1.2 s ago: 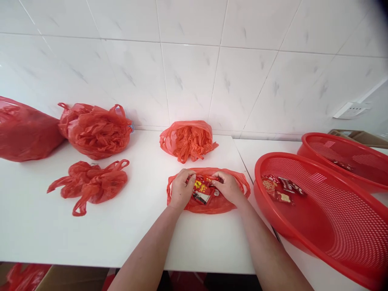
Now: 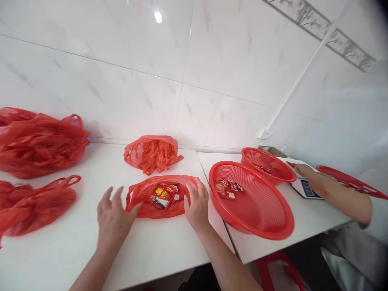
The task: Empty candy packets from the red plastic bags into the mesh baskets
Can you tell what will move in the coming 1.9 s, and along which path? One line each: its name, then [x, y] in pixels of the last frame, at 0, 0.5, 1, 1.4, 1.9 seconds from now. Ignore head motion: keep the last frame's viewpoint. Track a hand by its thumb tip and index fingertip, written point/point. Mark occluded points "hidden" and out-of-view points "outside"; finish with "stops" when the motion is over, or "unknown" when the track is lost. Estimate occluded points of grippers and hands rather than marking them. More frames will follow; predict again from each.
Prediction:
red plastic bag: [162, 196] [167, 194] [166, 215] [159, 210] [158, 215]
left hand: [139, 200]/[125, 186] [135, 180]/[128, 168] [154, 162]/[159, 150] [164, 171]/[163, 158] [155, 187]/[157, 186]
right hand: [188, 195]/[186, 184] [197, 190]/[199, 194] [211, 154]/[197, 155] [169, 157]/[168, 173] [170, 185]/[163, 191]

